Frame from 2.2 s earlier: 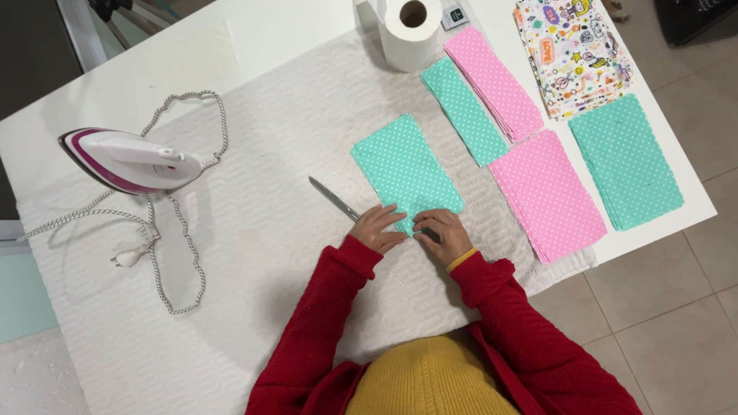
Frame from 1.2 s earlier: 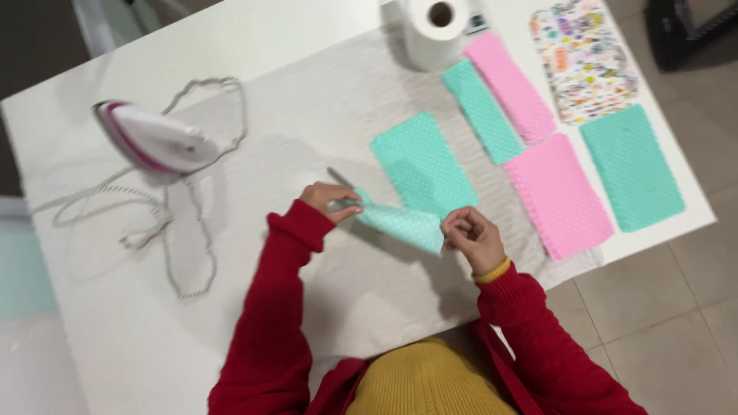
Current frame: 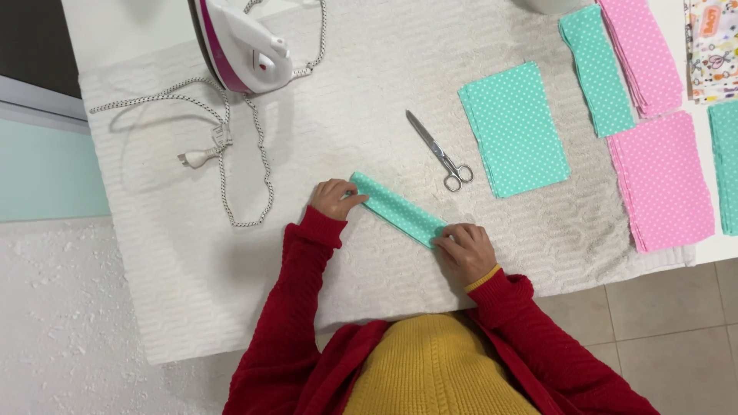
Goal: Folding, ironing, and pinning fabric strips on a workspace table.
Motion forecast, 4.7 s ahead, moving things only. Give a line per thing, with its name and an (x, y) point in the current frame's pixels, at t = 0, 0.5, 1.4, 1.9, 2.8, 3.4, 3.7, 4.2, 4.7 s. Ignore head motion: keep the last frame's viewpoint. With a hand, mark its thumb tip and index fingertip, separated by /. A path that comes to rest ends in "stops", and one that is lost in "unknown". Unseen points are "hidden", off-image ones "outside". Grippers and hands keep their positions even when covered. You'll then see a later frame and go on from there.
metal scissors: (442, 154) (442, 154) (442, 154) (442, 154) (428, 148) (509, 239) (510, 244) (497, 241) (490, 239)
left hand: (353, 199)/(364, 198) (351, 198)/(366, 196) (348, 201)/(367, 196) (361, 205)/(366, 193) (431, 237)/(373, 188) (438, 236)/(379, 184) stops
right hand: (439, 247)/(436, 241) (438, 248)/(435, 242) (439, 247)/(435, 241) (437, 247)/(435, 242) (439, 174)/(450, 155) (531, 251)/(495, 244) (531, 261)/(521, 268) (514, 244)/(509, 266) (503, 246)/(501, 261)

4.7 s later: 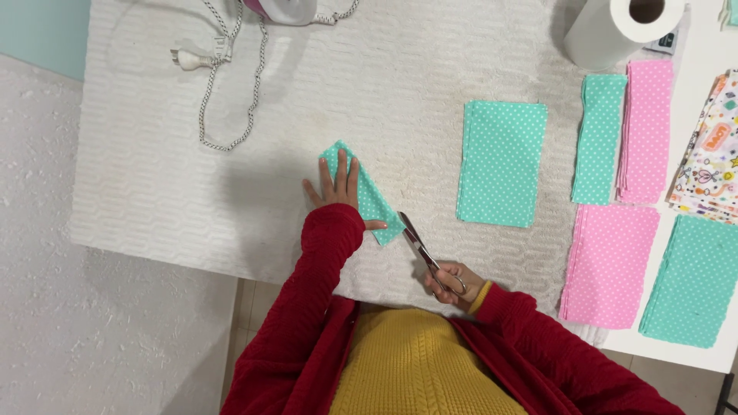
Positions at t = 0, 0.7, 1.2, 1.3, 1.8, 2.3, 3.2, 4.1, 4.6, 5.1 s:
metal scissors: (429, 259) (430, 261) (417, 247) (415, 244) (416, 249) (416, 246) (409, 233) (399, 216) (389, 203) (388, 200)
right hand: (438, 271)/(430, 284) (440, 272)/(435, 286) (427, 255)/(418, 273) (422, 253)/(415, 271) (418, 264)/(420, 275) (419, 260)/(418, 273) (412, 249)/(416, 259) (402, 230)/(404, 241) (396, 211)/(394, 230) (394, 210)/(395, 226)

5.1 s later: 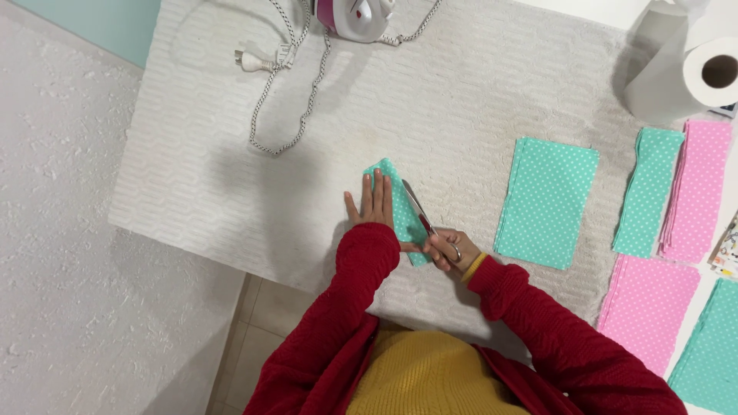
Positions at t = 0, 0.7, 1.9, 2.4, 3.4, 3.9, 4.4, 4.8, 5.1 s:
metal scissors: (427, 225) (420, 207) (453, 153) (494, 165) stops
teal polka-dot fabric piece: (401, 213) (401, 211) (409, 220) (460, 220) (710, 207) stops
left hand: (418, 256)/(384, 177) (419, 256)/(382, 176) (389, 188)/(379, 160) (446, 193)/(443, 180) (566, 256)/(578, 251) (572, 275)/(588, 261) (578, 278)/(590, 261) (581, 280)/(595, 262) (586, 279)/(597, 263)
right hand: (430, 236)/(428, 251) (421, 223)/(425, 237) (460, 187)/(464, 163) (440, 227)/(460, 196) (656, 286)/(663, 281) (600, 281)/(611, 283) (593, 278)/(605, 281) stops

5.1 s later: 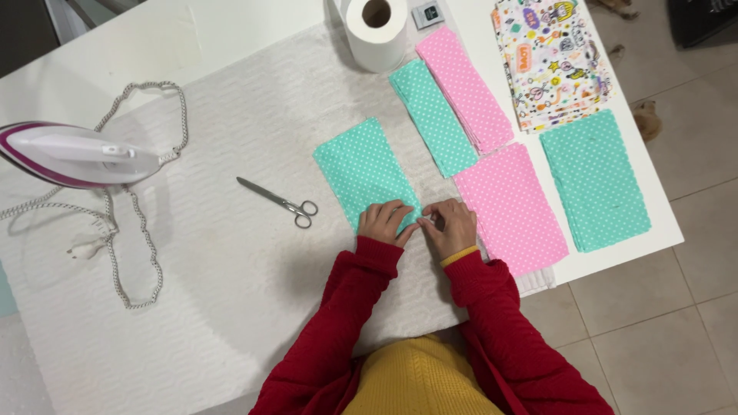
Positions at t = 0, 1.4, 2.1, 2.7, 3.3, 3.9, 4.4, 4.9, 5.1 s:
teal polka-dot fabric piece: (366, 176) (366, 176) (359, 178) (356, 169) (356, 187) (310, 239) (283, 250) (300, 240) (300, 238)
left hand: (416, 225)/(409, 208) (396, 216)/(395, 212) (397, 219)/(400, 209) (395, 202)/(394, 198) (371, 226)/(379, 218) (261, 236)/(264, 227) (240, 207)/(243, 199) (261, 209)/(262, 193) (263, 205)/(263, 192)
right hand: (420, 220)/(427, 214) (437, 216)/(429, 217) (414, 214)/(410, 214) (411, 210)/(407, 211) (377, 234)/(368, 199) (359, 246)/(364, 236) (314, 259)/(323, 256) (328, 241)/(334, 241) (329, 241)/(337, 235)

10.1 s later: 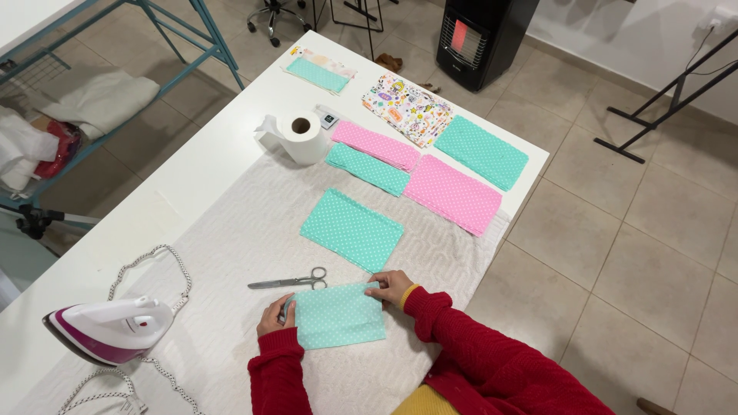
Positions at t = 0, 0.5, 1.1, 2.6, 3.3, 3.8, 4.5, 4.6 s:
left hand: (293, 304)/(290, 295) (292, 303)/(289, 293) (292, 303)/(288, 295) (292, 303)/(289, 294) (292, 303)/(289, 294) (292, 302)/(288, 294) (293, 320)/(284, 306) (289, 325)/(280, 312)

